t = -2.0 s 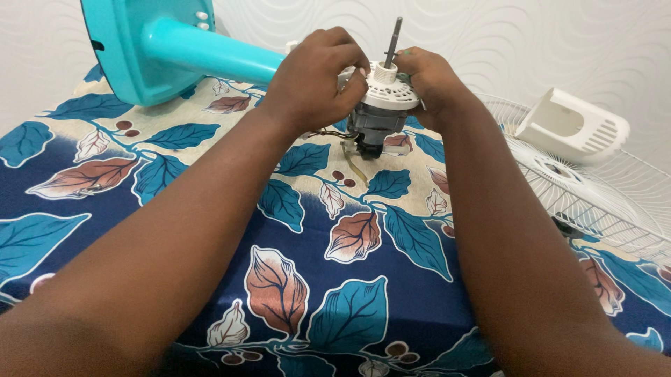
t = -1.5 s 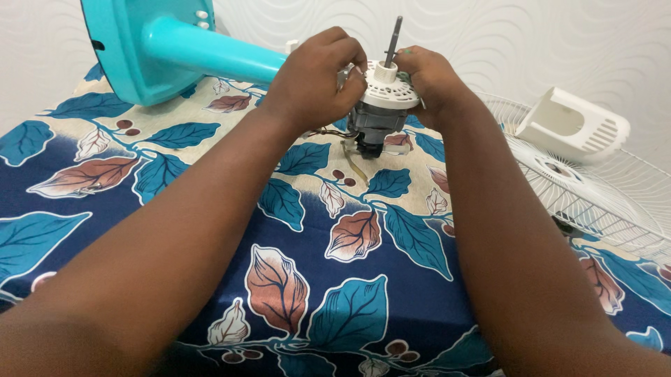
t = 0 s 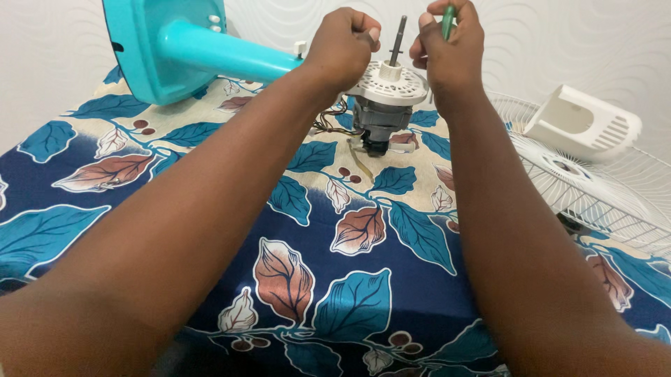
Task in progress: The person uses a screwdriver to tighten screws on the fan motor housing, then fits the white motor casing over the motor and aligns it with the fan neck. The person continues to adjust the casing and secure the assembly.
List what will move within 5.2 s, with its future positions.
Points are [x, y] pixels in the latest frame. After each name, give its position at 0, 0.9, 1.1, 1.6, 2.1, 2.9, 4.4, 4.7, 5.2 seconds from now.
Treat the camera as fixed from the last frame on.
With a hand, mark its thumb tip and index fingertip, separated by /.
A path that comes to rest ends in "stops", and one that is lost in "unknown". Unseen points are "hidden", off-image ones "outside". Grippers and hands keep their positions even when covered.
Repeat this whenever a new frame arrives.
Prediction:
green-handled screwdriver: [447, 27] [417, 25] [408, 23] [421, 25] [431, 44] [445, 72] [425, 59] [417, 50] [410, 45]
left hand: [380, 28]/[379, 29] [371, 29]/[367, 3] [348, 63]/[338, 68] [366, 63]/[381, 101] [373, 80]/[381, 104] [367, 89]/[369, 93] [371, 94]/[369, 97] stops
right hand: [425, 17]/[430, 14] [386, 24]/[392, 27] [381, 21]/[390, 23] [382, 25]/[385, 17] unknown

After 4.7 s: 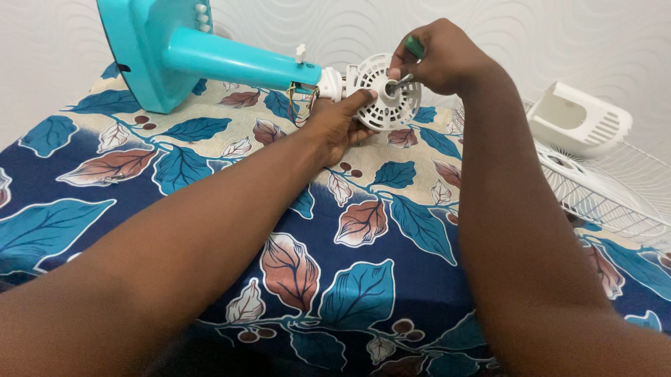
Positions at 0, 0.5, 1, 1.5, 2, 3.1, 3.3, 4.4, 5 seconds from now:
green-handled screwdriver: [416, 49] [409, 44] [414, 41] [415, 42] [425, 46] [429, 36] [429, 28] [425, 34] [419, 38]
right hand: [394, 75]/[399, 66] [391, 72]/[405, 63] [386, 71]/[405, 68] [387, 74]/[403, 69] [395, 69]/[401, 71] outside/[438, 29] [420, 17]/[429, 29] [421, 43]/[421, 35] [414, 47]/[414, 32]

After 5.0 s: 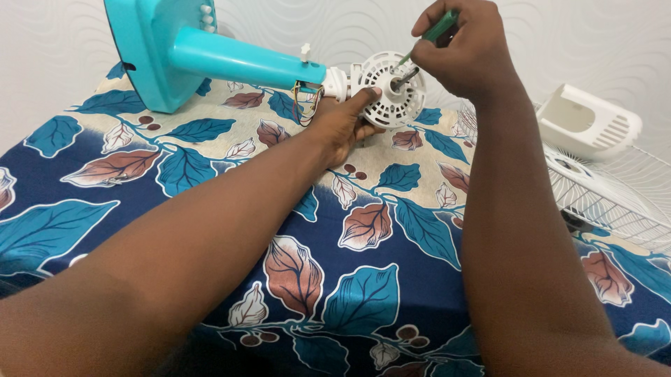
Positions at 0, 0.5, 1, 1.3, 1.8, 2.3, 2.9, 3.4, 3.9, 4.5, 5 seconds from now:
green-handled screwdriver: [427, 40] [422, 39] [403, 62] [402, 60] [408, 63] [410, 58] [421, 47] [410, 61] [406, 61] [404, 59] [421, 36]
right hand: [421, 49]/[422, 34] [404, 47]/[433, 38] [405, 51]/[437, 50] [400, 41]/[435, 49] [413, 37]/[441, 50] [409, 50]/[436, 49] [402, 54]/[418, 42] [416, 38]/[444, 49] [410, 32]/[440, 45] [404, 34]/[432, 49] [405, 36]/[431, 39]

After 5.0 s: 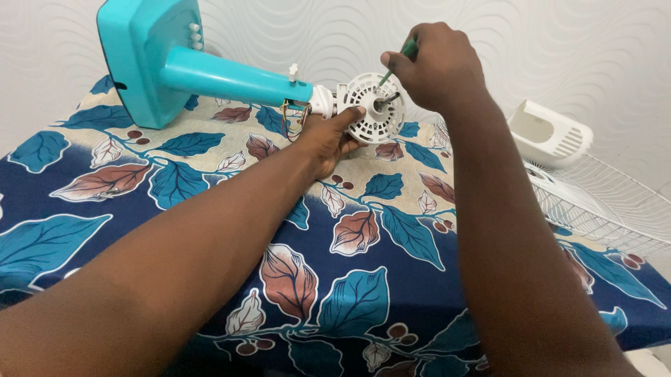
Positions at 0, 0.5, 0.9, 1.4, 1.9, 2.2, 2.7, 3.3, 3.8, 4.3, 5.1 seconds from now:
turquoise table fan with white motor housing: [262, 86] [263, 87] [262, 86] [262, 86] [263, 85] [262, 86] [263, 86] [262, 87] [262, 87] [258, 85] [247, 81]
green-handled screwdriver: [402, 59] [403, 59] [410, 72] [404, 76] [402, 81] [407, 73] [403, 71] [397, 69] [436, 94] [432, 92] [378, 158]
left hand: [361, 110]/[357, 107] [361, 110]/[356, 109] [363, 110]/[357, 109] [362, 110]/[358, 110] [362, 109]/[357, 109] [362, 109]/[358, 109] [361, 110]/[356, 109] [362, 111]/[357, 109] [345, 98]/[355, 105] [346, 91]/[349, 103] [333, 86]/[337, 103]
right hand: [388, 59]/[411, 61] [383, 36]/[397, 57] [398, 69]/[402, 75] [397, 77]/[410, 67] [409, 65]/[423, 86] [401, 67]/[418, 75] [386, 71]/[405, 73] [389, 53]/[402, 65] [460, 50]/[444, 78] [435, 62]/[422, 71] [382, 89]/[362, 102]

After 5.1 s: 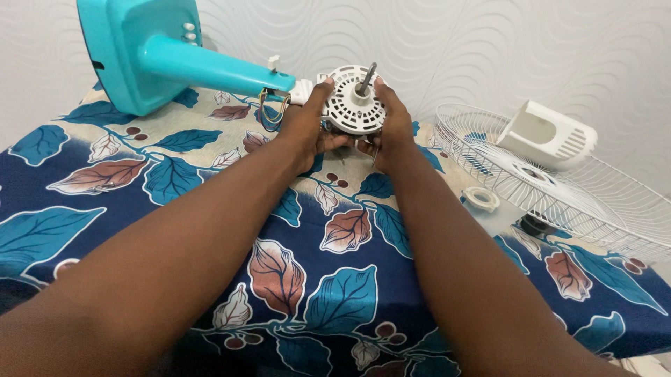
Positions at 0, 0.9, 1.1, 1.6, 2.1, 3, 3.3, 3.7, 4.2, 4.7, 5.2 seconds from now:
green-handled screwdriver: [377, 155] [396, 105] [394, 105] [395, 106] [396, 105] [401, 99] stops
left hand: [331, 82]/[336, 99] [286, 160]/[283, 164] [237, 168]/[235, 167] [115, 178]/[78, 169] [192, 169]/[184, 171] [354, 150]/[350, 144] [353, 142]/[347, 135] [351, 141]/[343, 135] [344, 115]/[338, 108] [335, 101]/[330, 99] [338, 86]/[334, 86]

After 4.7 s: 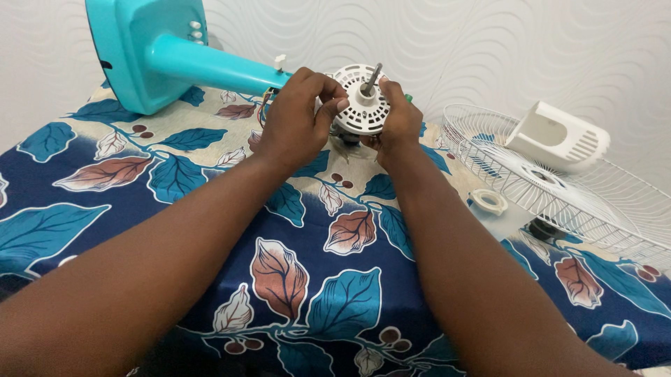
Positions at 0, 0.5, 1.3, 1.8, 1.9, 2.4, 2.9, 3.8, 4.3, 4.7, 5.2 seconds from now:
left hand: [344, 101]/[338, 99] [347, 87]/[343, 87] [345, 90]/[337, 83] [340, 105]/[345, 87] [341, 104]/[345, 87] [326, 87]/[314, 101] [335, 108]/[327, 100] [338, 98]/[334, 84] [364, 110]/[362, 101] [372, 96]/[367, 87] [359, 61]/[354, 59]

